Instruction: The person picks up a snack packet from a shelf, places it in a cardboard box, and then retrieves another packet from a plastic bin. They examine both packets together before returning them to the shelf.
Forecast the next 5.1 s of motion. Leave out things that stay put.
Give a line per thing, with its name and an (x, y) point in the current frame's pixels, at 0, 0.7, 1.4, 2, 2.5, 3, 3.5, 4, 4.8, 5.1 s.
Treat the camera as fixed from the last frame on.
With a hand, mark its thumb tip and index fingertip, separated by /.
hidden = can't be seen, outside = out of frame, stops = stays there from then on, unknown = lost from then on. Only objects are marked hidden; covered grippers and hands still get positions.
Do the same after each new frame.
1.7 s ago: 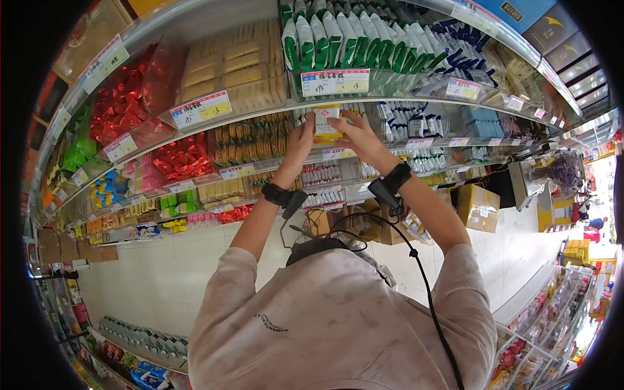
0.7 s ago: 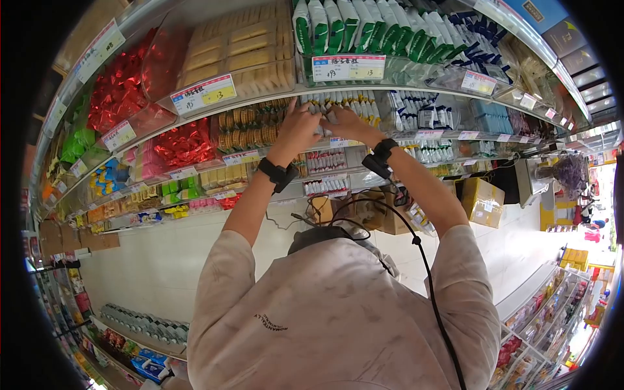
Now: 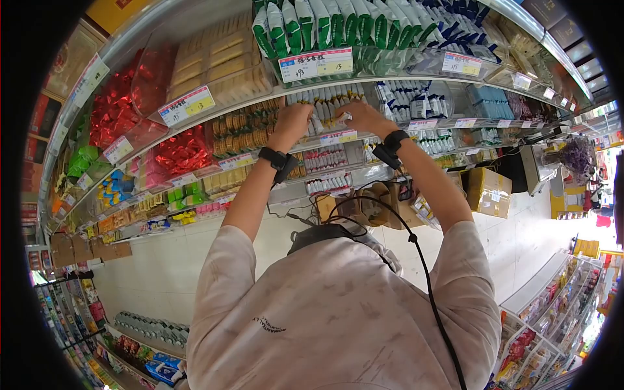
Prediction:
stack of yellow and white snack packets: (327, 123) (309, 119) (306, 126) stops
left hand: (306, 118)/(305, 122) (304, 121)/(303, 116) (301, 125)/(298, 122) (300, 130)/(292, 95) (291, 127)/(286, 114) (295, 141)/(294, 135) (309, 152)/(306, 134) (311, 148)/(308, 138) (311, 145)/(307, 140) (312, 141)/(308, 139)
right hand: (344, 122)/(338, 116) (309, 124)/(309, 117) (310, 121)/(313, 119) (302, 127)/(297, 122) (302, 129)/(301, 125) (305, 124)/(307, 122) (302, 121)/(300, 120) (302, 122)/(303, 116) (317, 129)/(327, 130) (314, 133)/(320, 132)

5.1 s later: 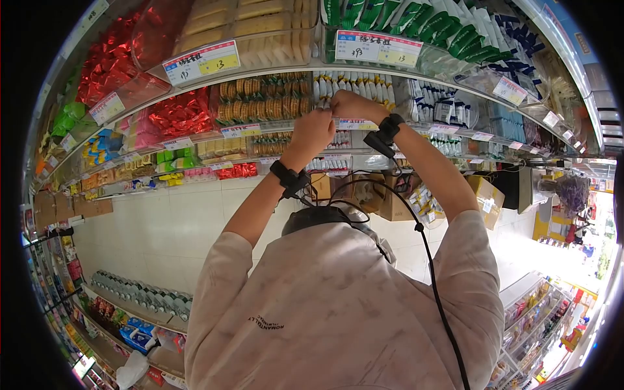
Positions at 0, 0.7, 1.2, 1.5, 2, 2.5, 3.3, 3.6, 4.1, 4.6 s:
left hand: (331, 123)/(327, 119) (307, 122)/(307, 113) (316, 131)/(320, 109) (315, 130)/(317, 109) (313, 128)/(318, 108) (323, 126)/(330, 114) (325, 133)/(333, 115) (324, 135)/(332, 116) stops
right hand: (333, 113)/(338, 113) (332, 111)/(337, 112) (330, 114)/(328, 109) (331, 109)/(333, 109) (330, 111)/(327, 110) (352, 95)/(348, 88) (339, 98)/(340, 96) (333, 98)/(337, 98) (331, 104)/(342, 106) (334, 111)/(346, 113)

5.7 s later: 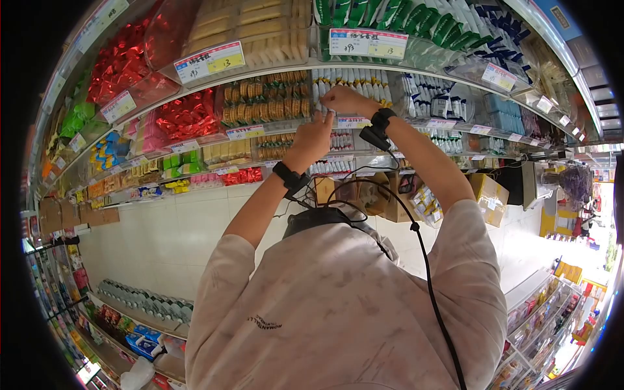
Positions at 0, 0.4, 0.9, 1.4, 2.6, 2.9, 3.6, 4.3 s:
right hand: (324, 103)/(328, 106) (329, 107)/(320, 107) (361, 93)/(358, 88) (365, 115)/(363, 106) (338, 104)/(351, 98) (337, 108)/(349, 102) (336, 107)/(344, 105) (336, 111)/(349, 108)

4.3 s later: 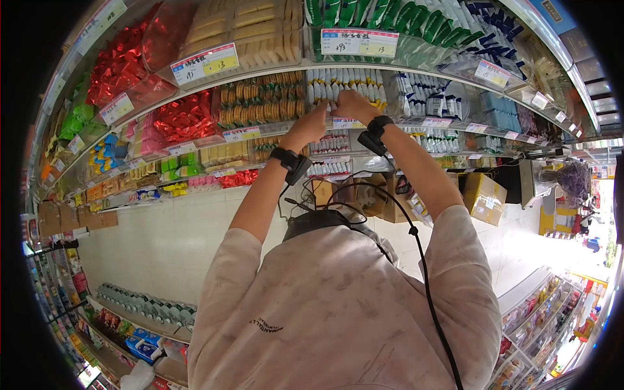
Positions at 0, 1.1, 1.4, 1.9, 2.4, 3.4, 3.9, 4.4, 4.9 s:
left hand: (319, 126)/(324, 105) (314, 123)/(321, 107) (320, 129)/(329, 109) (325, 125)/(330, 111) (326, 126)/(329, 115) (331, 128)/(338, 115) (331, 130)/(337, 115) (332, 128)/(339, 118) (339, 132)/(339, 114)
right hand: (331, 112)/(344, 109) (325, 115)/(330, 105) (331, 114)/(338, 111) (362, 91)/(359, 84) (361, 101)/(363, 92) (343, 108)/(355, 108) (341, 110)/(350, 104) (345, 115)/(351, 117) (346, 124)/(350, 118)

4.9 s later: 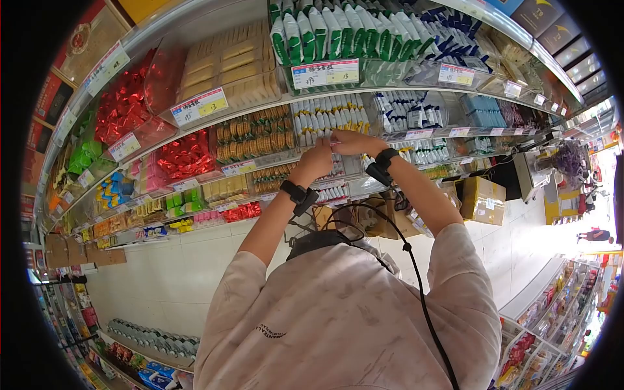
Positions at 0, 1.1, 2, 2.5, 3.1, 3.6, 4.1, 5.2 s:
left hand: (327, 157)/(325, 140) (322, 166)/(326, 142) (325, 165)/(325, 140) (332, 157)/(326, 137) (323, 160)/(320, 133) (315, 158)/(305, 134) (306, 160)/(294, 138) (314, 160)/(300, 138)
right hand: (332, 148)/(336, 142) (334, 148)/(336, 138) (403, 148)/(394, 140) (463, 202)/(460, 199) (440, 227)/(443, 223) (436, 224)/(440, 217) (442, 221)/(447, 213) (434, 227)/(432, 225)

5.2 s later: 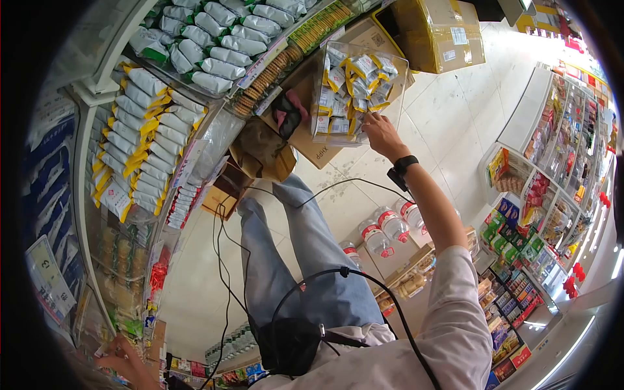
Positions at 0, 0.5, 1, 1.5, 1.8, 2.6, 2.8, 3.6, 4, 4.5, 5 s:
bunch of yellow and white snack packets: (363, 119) (361, 123) (366, 122) (353, 100) (341, 85) (355, 121) (365, 109) (339, 119) (349, 124) (401, 199) hidden
left hand: (115, 335)/(93, 344) (115, 334)/(100, 342) (114, 334)/(107, 343) (114, 335)/(101, 339) (112, 331)/(96, 341) (113, 331)/(96, 340) (113, 333)/(103, 342) (113, 332)/(101, 340) (112, 331)/(90, 337) (121, 343)/(84, 345) unknown
right hand: (370, 134)/(366, 131) (365, 136)/(358, 130) (360, 127)/(363, 113) (347, 108)/(346, 100) (340, 88)/(337, 85) (360, 130)/(352, 116) (363, 117)/(365, 101) (340, 131)/(334, 117) (344, 132)/(353, 114) (404, 208)/(385, 165) outside

